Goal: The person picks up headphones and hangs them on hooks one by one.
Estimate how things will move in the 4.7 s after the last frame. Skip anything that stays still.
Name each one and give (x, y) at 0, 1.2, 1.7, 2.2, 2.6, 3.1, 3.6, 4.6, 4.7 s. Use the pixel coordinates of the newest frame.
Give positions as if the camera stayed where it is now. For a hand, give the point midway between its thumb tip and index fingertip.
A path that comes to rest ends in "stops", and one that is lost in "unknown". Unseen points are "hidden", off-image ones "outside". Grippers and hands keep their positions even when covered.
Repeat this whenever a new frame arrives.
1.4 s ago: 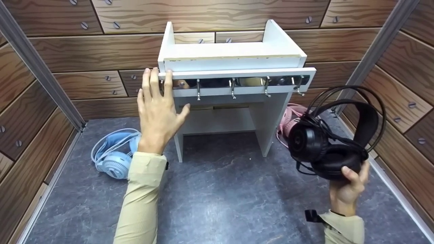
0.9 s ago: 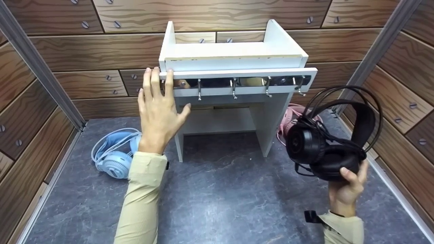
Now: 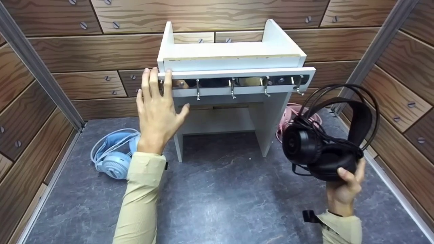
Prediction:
black headphones: (328, 138) (326, 138) (325, 137) (323, 137) (319, 137) (316, 138) (314, 139) (295, 140) (294, 139)
right hand: (347, 161) (345, 162) (344, 162) (342, 161) (339, 161) (336, 161) (333, 163) (309, 165) (308, 162)

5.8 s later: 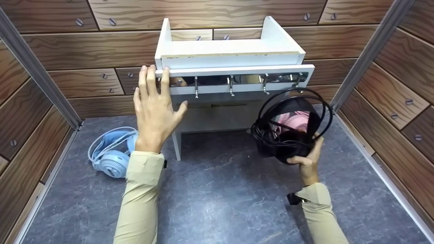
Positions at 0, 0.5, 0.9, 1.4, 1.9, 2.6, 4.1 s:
right hand: (301, 149) (302, 145) (305, 146) (303, 144) (303, 146) (313, 144) (322, 137)

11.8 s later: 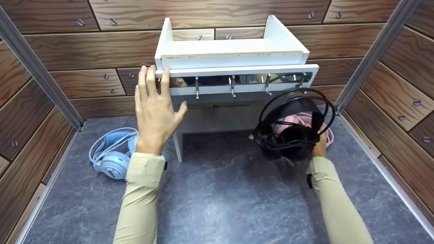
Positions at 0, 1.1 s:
right hand: (312, 133) (326, 135)

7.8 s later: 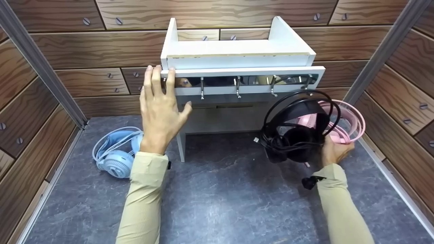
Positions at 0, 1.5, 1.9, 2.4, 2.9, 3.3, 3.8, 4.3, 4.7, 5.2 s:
pink headphones: (331, 125) (337, 122) (340, 122) (341, 122) (343, 123) (344, 123) (345, 126) (349, 127) (351, 128) (353, 128)
right hand: (342, 138) (344, 137) (345, 139) (346, 139) (347, 139) (349, 139) (350, 142) (353, 145) (356, 147) (358, 147)

